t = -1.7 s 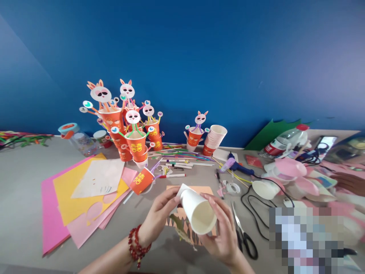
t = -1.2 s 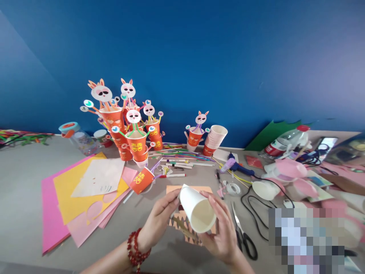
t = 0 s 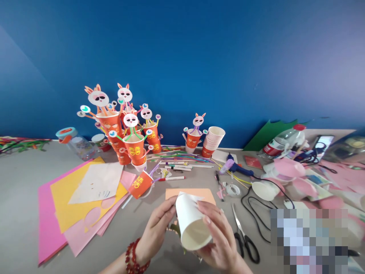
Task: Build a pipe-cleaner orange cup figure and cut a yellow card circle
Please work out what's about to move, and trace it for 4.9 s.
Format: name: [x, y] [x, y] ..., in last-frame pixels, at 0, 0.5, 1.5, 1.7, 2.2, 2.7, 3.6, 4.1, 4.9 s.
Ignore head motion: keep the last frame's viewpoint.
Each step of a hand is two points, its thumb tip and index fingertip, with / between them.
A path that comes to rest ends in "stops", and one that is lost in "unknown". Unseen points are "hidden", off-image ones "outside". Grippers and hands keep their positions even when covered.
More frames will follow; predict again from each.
white paper cup: [193, 221] [191, 213] [186, 208] [184, 208] [169, 197] [163, 194] [159, 193] [188, 213] [203, 178]
white paper scrap: [180, 196] [175, 203] [176, 197] [177, 192] [175, 218] [168, 214] [169, 208] [172, 211] [173, 209]
left hand: [174, 208]/[179, 198] [166, 198]/[182, 193] [176, 211]/[181, 193] [175, 205]/[180, 195] [156, 192]/[172, 197] [153, 193]/[168, 196] [151, 195]/[171, 190] [181, 216]/[182, 200] [176, 204]/[178, 200]
right hand: [197, 241]/[204, 218] [198, 227]/[202, 203] [189, 218]/[189, 193] [188, 218]/[187, 193] [199, 211]/[202, 187] [192, 212]/[195, 189] [191, 213]/[193, 190] [184, 226]/[190, 194] [232, 222]/[236, 221]

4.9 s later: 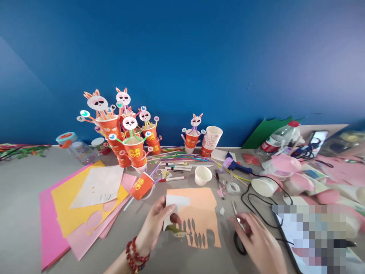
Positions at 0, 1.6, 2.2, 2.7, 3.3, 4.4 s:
white paper cup: [202, 176] [202, 176] [202, 176] [201, 178] [189, 194] [160, 204]
white paper scrap: [174, 208] [177, 204] [182, 221] [177, 207] [168, 209] [159, 222]
black-handled scissors: [239, 227] [235, 240] [224, 228] stops
peach card with cutouts: [194, 215] [194, 215] [194, 215] [194, 215] [191, 212] [195, 200]
left hand: [176, 203]/[179, 199] [175, 200]/[179, 200] [179, 208]/[177, 211] [171, 202]/[175, 193] [155, 217]/[164, 207] [150, 214]/[154, 195]
right hand: [232, 218]/[236, 218] [239, 244]/[243, 253] [226, 205]/[223, 197] [205, 186]/[200, 183] [196, 205]/[189, 202] [165, 215]/[166, 215]

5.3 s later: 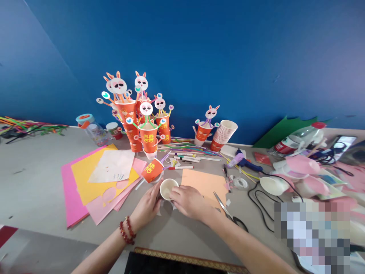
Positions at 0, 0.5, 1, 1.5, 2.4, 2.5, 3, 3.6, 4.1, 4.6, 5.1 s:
left hand: [159, 198]/[163, 179] [159, 198]/[163, 179] [160, 198]/[164, 180] [159, 199]/[163, 180] [160, 199]/[164, 180] [159, 199]/[163, 180] [166, 201]/[175, 179] [171, 200]/[177, 182] [170, 199]/[177, 182] [168, 199]/[175, 181] [166, 199]/[174, 182]
right hand: [174, 202]/[172, 200] [174, 202]/[173, 200] [175, 203]/[174, 201] [174, 203]/[174, 202] [175, 203]/[174, 202] [175, 203]/[174, 202] [175, 202]/[174, 200] [205, 188]/[200, 183] [209, 200]/[204, 201] [176, 227]/[173, 210] [177, 227]/[174, 211]

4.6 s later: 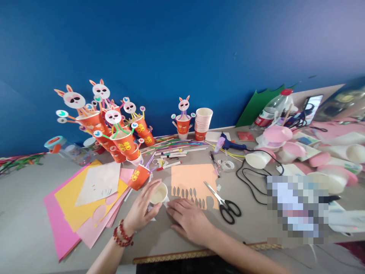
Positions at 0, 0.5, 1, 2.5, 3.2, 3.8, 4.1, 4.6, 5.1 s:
white paper cup: [159, 193] [157, 196] [158, 195] [157, 195] [159, 208] [161, 210] [160, 213] [158, 215] [157, 214]
white paper scrap: [165, 203] [164, 203] [165, 204] [156, 218] [164, 218] [160, 209] [159, 211] stops
left hand: [157, 202]/[160, 183] [156, 203]/[160, 184] [157, 203]/[161, 184] [156, 204]/[155, 188] [156, 217]/[161, 199] [157, 219]/[164, 203] [154, 220]/[164, 204] [162, 225]/[167, 207] [161, 221]/[166, 206]
right hand: [171, 227]/[165, 211] [171, 227]/[166, 212] [172, 227]/[165, 212] [172, 223]/[165, 212] [170, 257]/[164, 229] [164, 260]/[163, 232] [157, 258]/[157, 236] stops

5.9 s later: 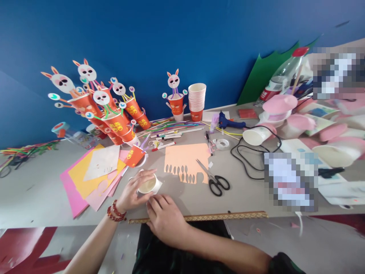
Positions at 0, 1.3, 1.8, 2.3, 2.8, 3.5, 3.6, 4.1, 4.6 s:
white paper scrap: [156, 186] [156, 189] [156, 189] [155, 191] [156, 198] stops
right hand: [147, 221]/[147, 202] [146, 223]/[146, 204] [146, 223]/[146, 204] [149, 224]/[147, 203] [158, 221]/[156, 204] [166, 213]/[161, 203] [166, 218]/[160, 205] [183, 191]/[180, 185] [210, 146]/[205, 140]

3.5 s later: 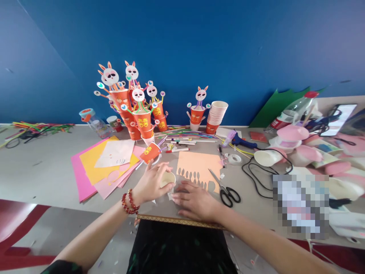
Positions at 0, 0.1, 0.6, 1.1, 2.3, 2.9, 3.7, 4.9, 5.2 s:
black pen: [221, 152] [221, 152] [221, 152] [221, 150] [187, 195] [188, 187] [195, 170] [167, 162] [163, 166]
right hand: [178, 213]/[172, 202] [177, 218]/[172, 204] [199, 194]/[194, 188] [223, 158]/[219, 152] [179, 192]/[177, 197] [183, 183]/[184, 192] [192, 169]/[190, 169] [164, 154]/[167, 160] [158, 158]/[163, 163]

